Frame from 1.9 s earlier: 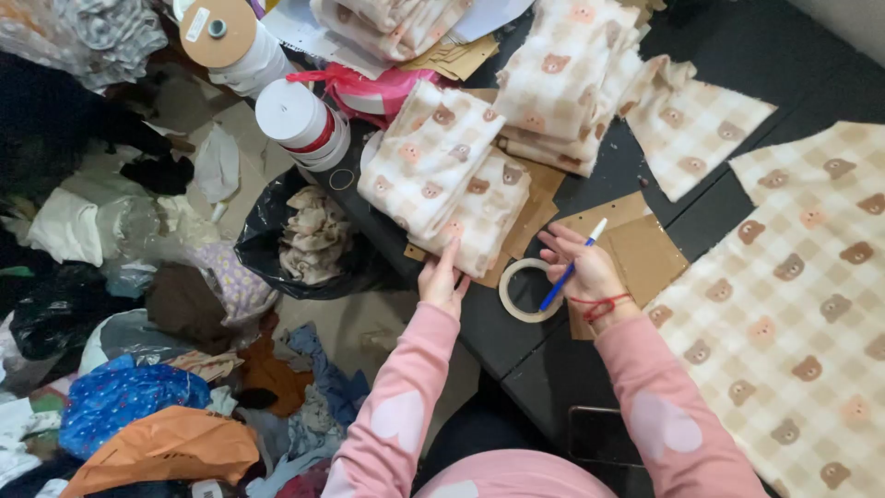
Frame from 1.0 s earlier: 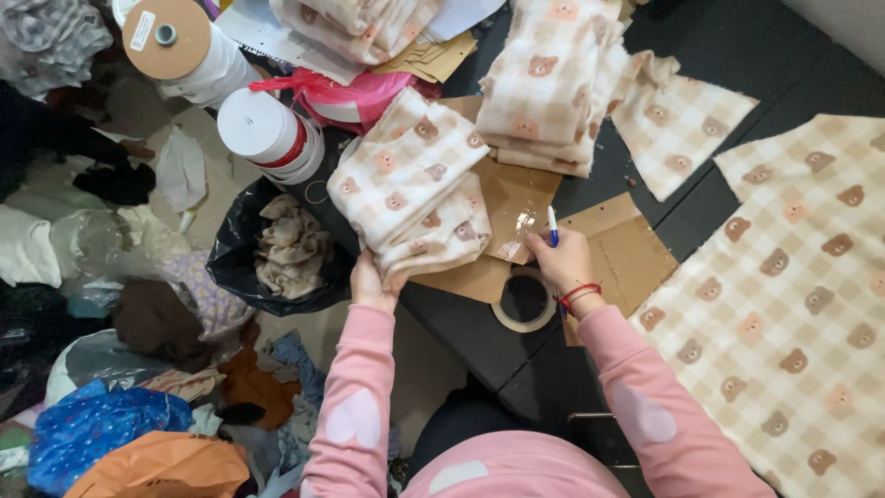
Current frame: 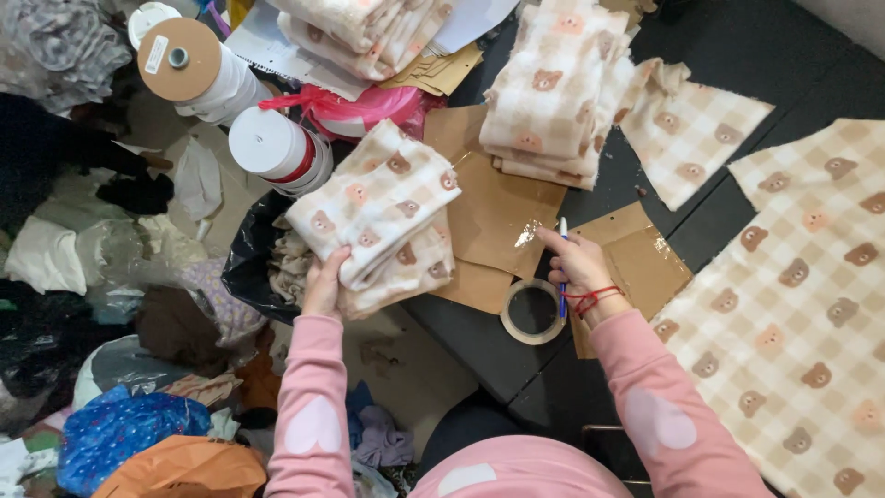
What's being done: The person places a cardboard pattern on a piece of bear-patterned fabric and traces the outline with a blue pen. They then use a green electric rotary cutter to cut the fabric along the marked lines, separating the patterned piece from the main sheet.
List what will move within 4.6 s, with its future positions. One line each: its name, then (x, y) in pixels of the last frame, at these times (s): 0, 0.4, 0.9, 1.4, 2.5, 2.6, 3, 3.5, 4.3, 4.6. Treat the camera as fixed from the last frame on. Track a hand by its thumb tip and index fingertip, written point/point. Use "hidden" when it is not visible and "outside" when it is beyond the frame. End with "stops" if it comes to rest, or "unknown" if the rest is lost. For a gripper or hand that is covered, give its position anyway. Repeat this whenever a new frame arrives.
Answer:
blue pen with white cap: (561, 263) (557, 293) (573, 293) (625, 353) (652, 358) (678, 332) (679, 317) (648, 349) (793, 401) (768, 409)
small stack of folded bear fabric: (378, 219) (387, 233) (399, 218) (399, 240) stops
cardboard pattern with dark side strips: (498, 208) (502, 210) (517, 218) (554, 278) (485, 183) (446, 188) (423, 231) stops
large plain cardboard pattern: (477, 288) (491, 295) (497, 297) (519, 375) (570, 296) (576, 290) (593, 296) (529, 257) (735, 322) (727, 325)
left hand: (344, 249)/(341, 237) (362, 269)/(349, 254) (445, 240)/(426, 192) (538, 152)/(556, 147) (456, 256)/(452, 244) (424, 262)/(410, 248) (508, 328)/(437, 285) (475, 337)/(455, 274) (464, 350)/(458, 346) (533, 420)/(539, 396)
right hand: (541, 232)/(550, 240) (536, 228)/(548, 219) (550, 234)/(556, 226) (593, 307)/(593, 283) (641, 323)/(642, 314) (654, 311)/(668, 297) (655, 297)/(669, 289) (647, 314)/(626, 296) (787, 363)/(791, 365) (775, 370)/(776, 378)

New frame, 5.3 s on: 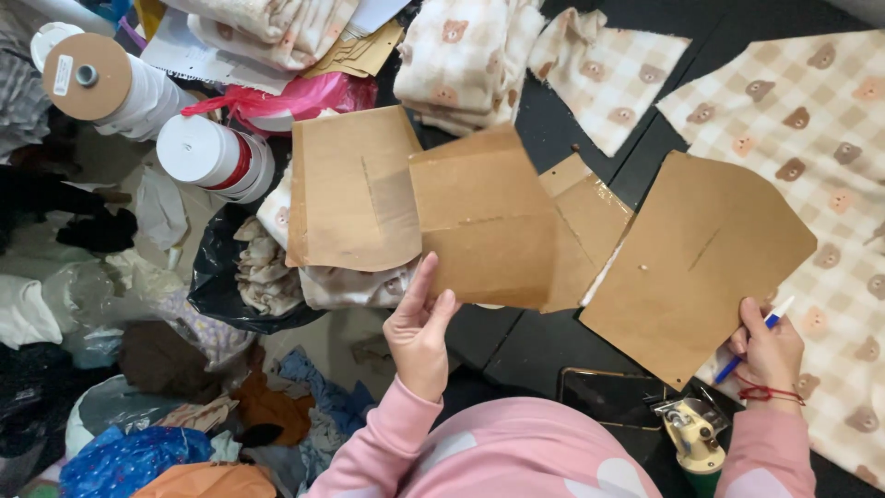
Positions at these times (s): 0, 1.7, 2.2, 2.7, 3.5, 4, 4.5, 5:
blue pen with white cap: (754, 340) outside outside outside outside (738, 312) (697, 279) (697, 270)
cardboard pattern with dark side strips: (354, 190) hidden hidden hidden (575, 230) (507, 214) (490, 221) (426, 168)
large plain cardboard pattern: (698, 263) outside outside outside hidden hidden hidden hidden
cardboard pattern with shiny taped edges: (484, 221) hidden hidden outside (736, 384) (685, 221) (637, 212) (635, 200)
cardboard pattern with punched holes: (586, 221) (586, 221) (586, 221) (586, 221) (586, 221) (539, 105) (520, 133) (452, 88)
right hand: (749, 301)/(750, 300) outside outside outside (863, 439)/(866, 437) (736, 281)/(745, 281) (679, 260)/(681, 271) (672, 251)/(678, 256)

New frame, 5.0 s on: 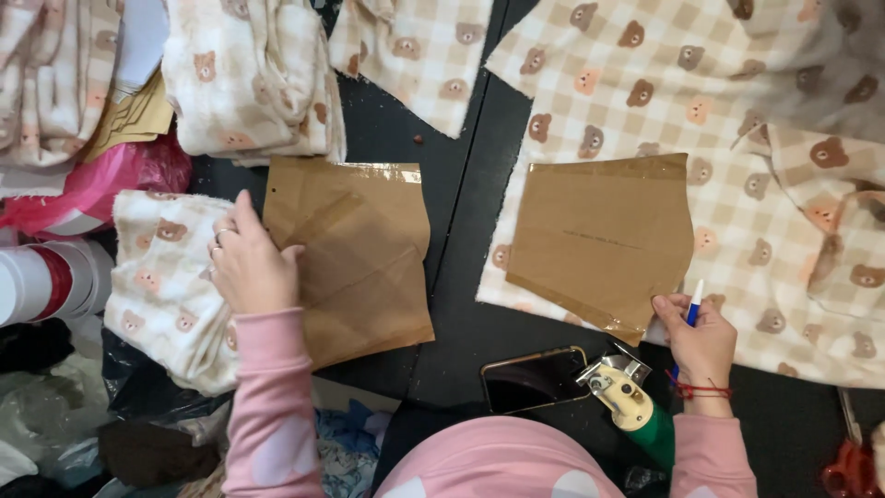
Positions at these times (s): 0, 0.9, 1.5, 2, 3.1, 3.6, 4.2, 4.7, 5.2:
blue pen with white cap: (690, 318) (688, 328) (688, 314) (664, 319) (593, 216) (553, 172) (589, 271) (617, 305) (628, 303)
cardboard pattern with shiny taped edges: (604, 242) (605, 247) (607, 235) (606, 223) (599, 230) (603, 229) (591, 216) (585, 217) (592, 210)
left hand: (311, 244)/(263, 202) (549, 326)/(559, 289) (525, 275)/(544, 233) (539, 278)/(563, 256) (568, 300)/(588, 262) (565, 295)/(586, 261) (499, 252)/(517, 243) (500, 256)/(518, 239) (502, 250)/(522, 233)
right hand: (658, 300)/(666, 301) (663, 304)/(668, 306) (646, 306)/(671, 288) (636, 322)/(657, 320) (580, 224)/(580, 215) (539, 189)/(536, 187) (565, 266)/(563, 256) (586, 302)/(583, 289) (603, 305)/(601, 292)

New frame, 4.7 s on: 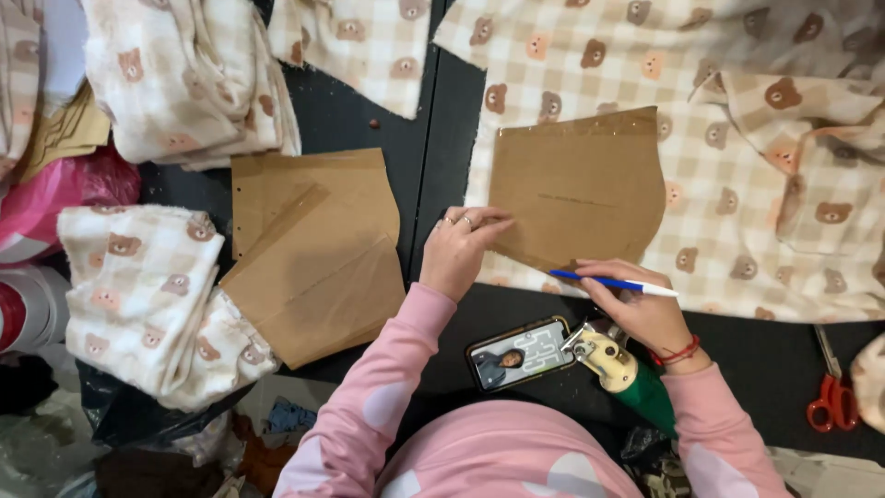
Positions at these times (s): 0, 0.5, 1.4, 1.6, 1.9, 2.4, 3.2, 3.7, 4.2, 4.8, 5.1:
blue pen with white cap: (614, 282) (624, 280) (727, 171) (720, 250) (689, 334) (679, 167) (769, 125) (836, 224) (795, 221) (750, 218) (750, 218)
cardboard pattern with shiny taped edges: (577, 194) (583, 186) (602, 205) (596, 202) (600, 198) (619, 211) (623, 212) (637, 212) (775, 279) outside outside
left hand: (490, 241)/(508, 222) (493, 235)/(512, 216) (650, 228)/(683, 129) (637, 241)/(672, 126) (639, 240)/(672, 125) (590, 230)/(584, 155) (587, 241)/(585, 159) (540, 254)/(533, 225) (605, 312)/(603, 281) outside outside
right hand: (582, 282)/(578, 269) (599, 283)/(597, 271) (726, 168)/(723, 153) (714, 241)/(716, 224) (682, 313)/(685, 301) (657, 167)/(655, 158) (749, 118)/(738, 124) (757, 249)/(779, 252) (808, 360)/(810, 343) outside outside

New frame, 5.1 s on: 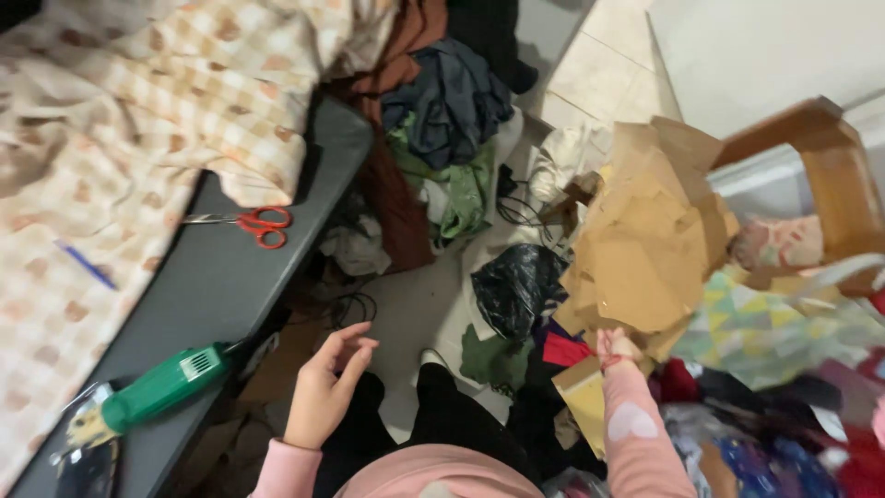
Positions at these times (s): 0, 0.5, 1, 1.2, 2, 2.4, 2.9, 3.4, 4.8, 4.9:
green electric rotary cutter: (149, 396) (149, 396) (150, 389) (182, 372) (105, 393) (94, 391) (68, 386) (54, 364) (43, 282) (35, 279)
black smartphone: (83, 468) (83, 468) (170, 432) (192, 444) (275, 429) stops
left hand: (366, 350)/(366, 326) (296, 378)/(294, 357) (179, 457)/(104, 445) (172, 488)/(108, 456) (102, 385)/(99, 370) (93, 387)/(95, 369) (92, 390)/(97, 373) (91, 390)/(98, 373) (89, 382)/(91, 372) (91, 381)/(93, 371)
right hand: (616, 330)/(611, 330) (359, 320)/(352, 307) (241, 370)/(202, 342) (238, 371)/(234, 337) (148, 385)/(177, 367) (138, 380)/(168, 363) (114, 368)/(145, 353) (98, 346)/(131, 333) (83, 281)/(113, 263) (76, 281)/(108, 261)

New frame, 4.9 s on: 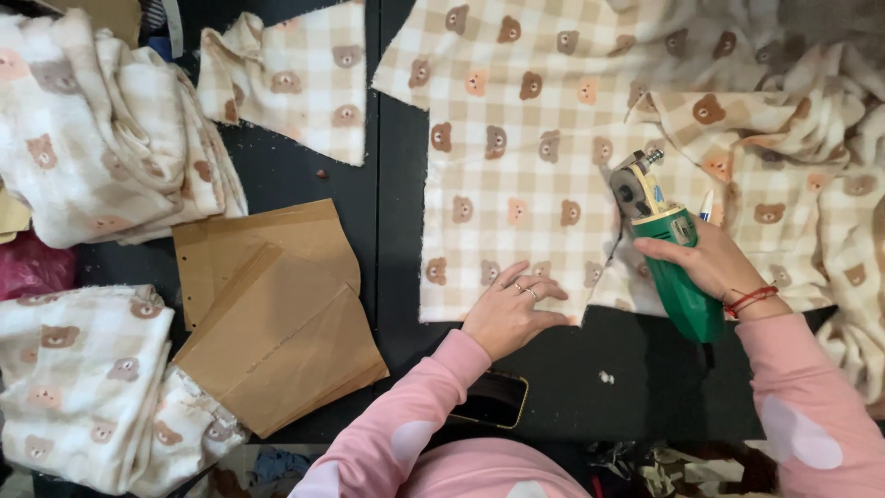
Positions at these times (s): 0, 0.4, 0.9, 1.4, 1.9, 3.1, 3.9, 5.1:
green electric rotary cutter: (668, 249) (663, 232) (665, 203) (716, 159) (730, 170) (673, 107) (658, 100) (723, 256)
left hand: (551, 324)/(563, 322) (553, 326)/(558, 318) (557, 327)/(558, 321) (567, 247)/(563, 238) (578, 140)/(571, 90) (586, 165)/(601, 136) (581, 162)/(594, 134) (585, 174)/(583, 143)
right hand: (643, 246)/(653, 239) (635, 229)/(650, 218) (642, 193)/(652, 186) (714, 196)/(705, 151) (738, 203)/(724, 155) (703, 138)/(667, 103) (695, 128)/(652, 98) (727, 297)/(704, 247)

